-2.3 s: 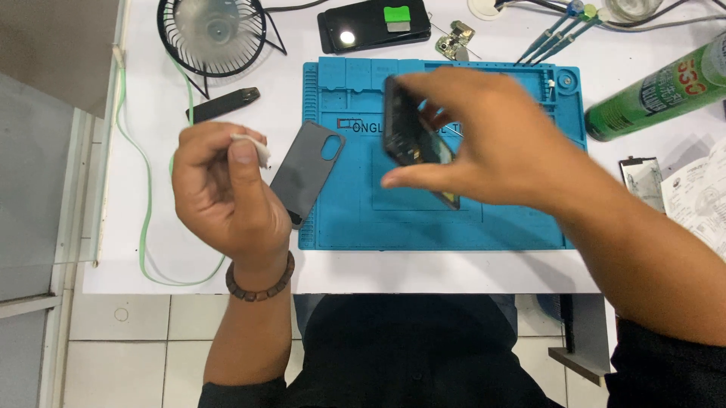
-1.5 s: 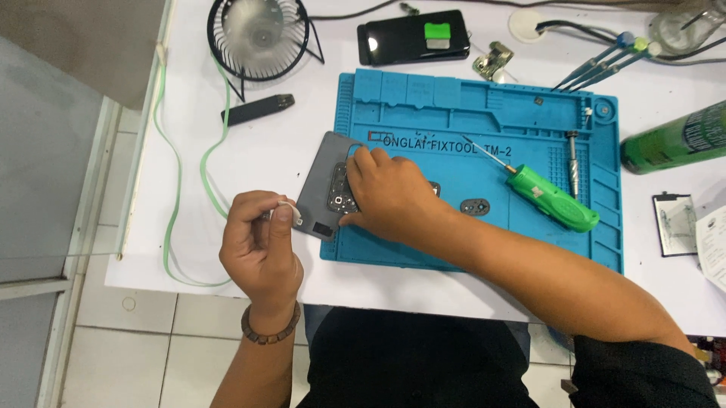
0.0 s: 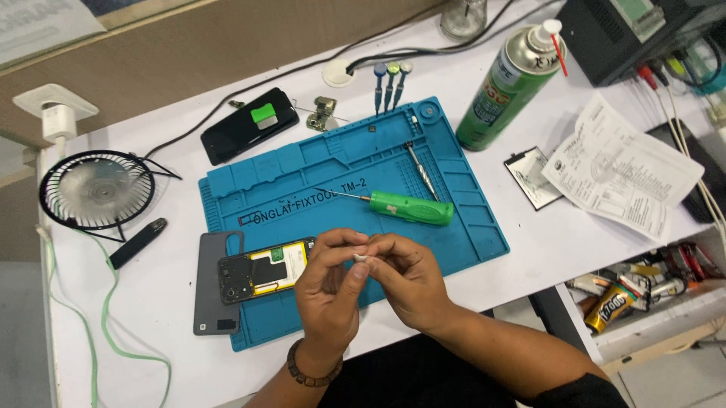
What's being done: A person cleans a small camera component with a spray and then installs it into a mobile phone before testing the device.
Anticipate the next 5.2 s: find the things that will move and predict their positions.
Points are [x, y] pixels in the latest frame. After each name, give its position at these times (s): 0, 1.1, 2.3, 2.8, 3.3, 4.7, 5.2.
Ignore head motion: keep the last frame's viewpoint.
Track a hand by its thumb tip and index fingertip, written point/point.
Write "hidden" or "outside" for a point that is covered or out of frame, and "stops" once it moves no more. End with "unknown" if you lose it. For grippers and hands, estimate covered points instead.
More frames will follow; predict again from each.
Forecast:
small white tissue wad: [361, 257] [377, 237] [351, 235] [383, 234] [404, 236] [399, 248] [407, 276]
green spray can with red straw: [507, 88] [507, 88] [526, 73] [516, 166] [489, 191] [563, 122] [529, 86]
left hand: [362, 263]/[363, 254] [371, 240]/[372, 236] [348, 244]/[349, 235] [378, 238]/[384, 232] [404, 237]/[406, 235] [399, 251]/[399, 246] [406, 281]/[406, 276]
right hand: [365, 260]/[362, 257] [392, 243]/[385, 225] [489, 82]/[586, 19] [468, 183]/[476, 149] [446, 196]/[466, 173] [534, 106]/[594, 80] [559, 44]/[570, 70]

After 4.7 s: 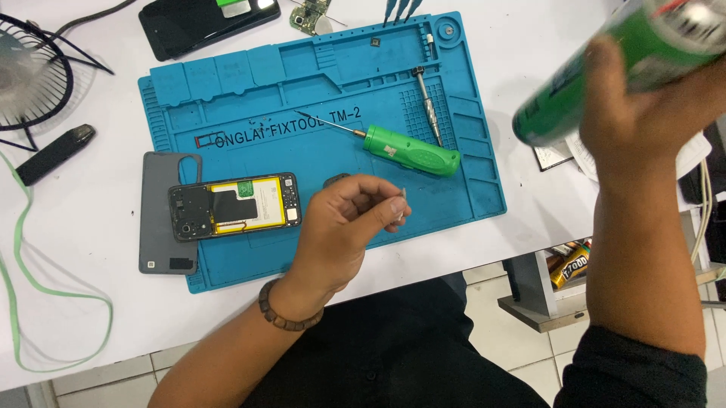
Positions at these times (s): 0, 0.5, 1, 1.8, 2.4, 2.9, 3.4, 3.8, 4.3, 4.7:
small white tissue wad: [403, 201] [406, 232] [404, 223] [412, 228] [427, 230] [447, 194] [419, 210] [389, 210] [392, 198] hidden
green spray can with red straw: [613, 74] [560, 23] [550, 32] [530, 49] stops
black oval camera lens cover: [336, 179] [336, 179] [336, 179] [336, 179] [336, 179] [336, 179] [343, 190] [373, 205] [379, 206] [377, 212]
left hand: [403, 205]/[403, 198] [404, 238]/[404, 232] [405, 231]/[398, 225] [411, 233]/[409, 229] [425, 233]/[422, 231] [377, 200]/[366, 169] [344, 197]/[340, 180] [374, 211]/[366, 204] [382, 218]/[377, 199] [385, 230]/[381, 196]
right hand: [594, 46]/[694, 20] outside/[617, 10] unknown

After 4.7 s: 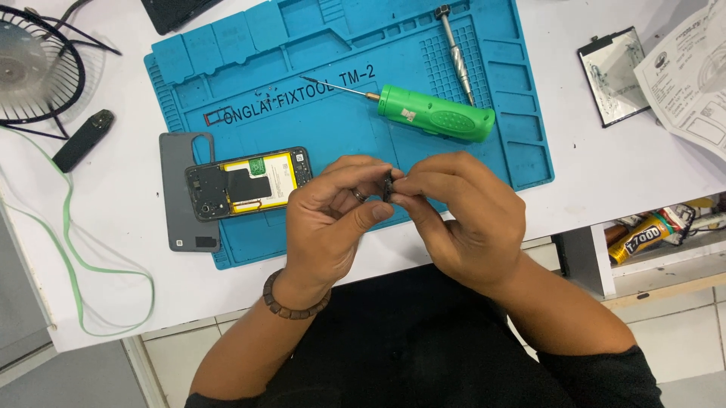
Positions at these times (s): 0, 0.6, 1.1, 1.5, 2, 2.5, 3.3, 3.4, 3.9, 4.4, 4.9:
small white tissue wad: hidden hidden hidden hidden [429, 209] [425, 210] [417, 213] [415, 206] [370, 165] hidden hidden
black oval camera lens cover: [387, 187] [403, 198] [402, 200] [413, 208] [411, 203] [416, 211] [405, 199] [399, 189] [351, 148] [330, 135] [334, 130]
left hand: [392, 208]/[387, 170] [397, 214]/[388, 184] [401, 220]/[378, 189] [404, 221]/[388, 192] [399, 222]/[383, 189] [403, 223]/[386, 196] [392, 214]/[381, 188] [386, 207]/[374, 177] [324, 171]/[307, 138] [307, 151]/[281, 122] [305, 144]/[286, 111]
right hand: [400, 189]/[403, 184] [416, 199]/[407, 195] [416, 202]/[413, 194] [420, 206]/[416, 204] [419, 202]/[420, 199] [417, 209]/[417, 210] [412, 198]/[408, 202] [408, 189]/[403, 193] [355, 145]/[345, 152] [329, 129]/[317, 134] [332, 124]/[329, 131]

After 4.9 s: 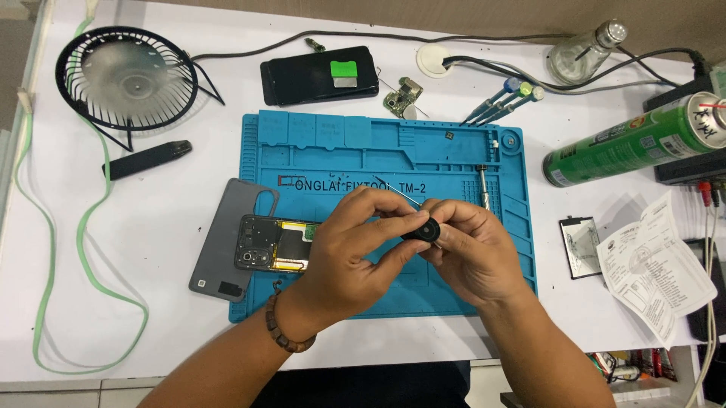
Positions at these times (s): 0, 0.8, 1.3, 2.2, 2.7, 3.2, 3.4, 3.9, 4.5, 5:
small white tissue wad: hidden hidden hidden [443, 210] [425, 211] [433, 208] [427, 212] [421, 222] [411, 221] [410, 225]
black oval camera lens cover: [423, 230] [425, 234] [420, 228] [408, 225] [403, 223] [414, 226] [412, 230] [413, 231] [408, 230] [406, 233]
left hand: [422, 238]/[428, 215] [424, 243]/[428, 219] [420, 240]/[425, 216] [416, 236]/[412, 210] [411, 229]/[402, 209] [382, 213]/[403, 183] [398, 224]/[422, 214] [400, 236]/[423, 208] [398, 236]/[415, 213] [398, 242]/[410, 214]
right hand: [435, 229]/[428, 231] [437, 233]/[429, 234] [433, 229]/[425, 231] [446, 212]/[442, 219] [439, 212]/[436, 213] [441, 210]/[438, 206] [438, 213]/[436, 210] [436, 215]/[430, 220] [424, 228]/[414, 226] [425, 236]/[413, 232]

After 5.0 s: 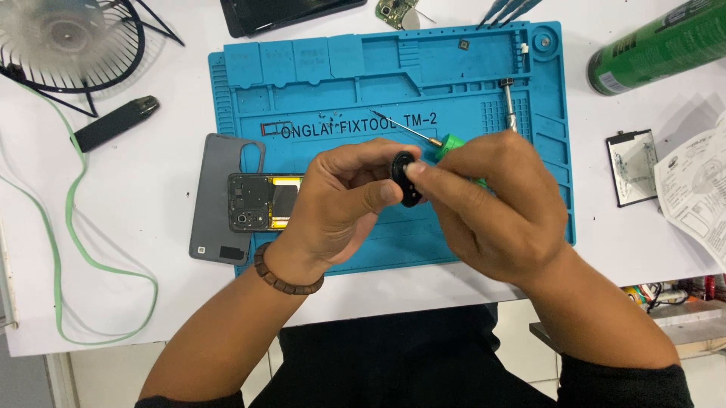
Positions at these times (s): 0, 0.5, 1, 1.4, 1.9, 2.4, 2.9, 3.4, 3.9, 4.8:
small white tissue wad: [408, 169] [404, 186] [400, 189] hidden hidden hidden hidden hidden hidden hidden
black oval camera lens cover: [406, 178] [397, 170] [397, 167] [407, 177] [395, 168] [396, 171] [394, 161] [400, 169] [406, 173] [388, 164]
left hand: [396, 191]/[410, 153] [392, 189]/[402, 149] [391, 188]/[399, 146] [404, 188]/[409, 148] [385, 177]/[398, 140] [391, 180]/[403, 147] [390, 175]/[402, 141] [398, 178]/[406, 146] [399, 178]/[410, 151] [387, 176]/[396, 146]
right hand: [429, 180]/[412, 177] [427, 187]/[410, 183] [425, 188]/[409, 180] [427, 177]/[410, 177] [419, 181]/[396, 174] [419, 183]/[402, 176] [419, 187]/[404, 181] [421, 181]/[406, 173] [421, 169]/[406, 166] [420, 182]/[402, 172]

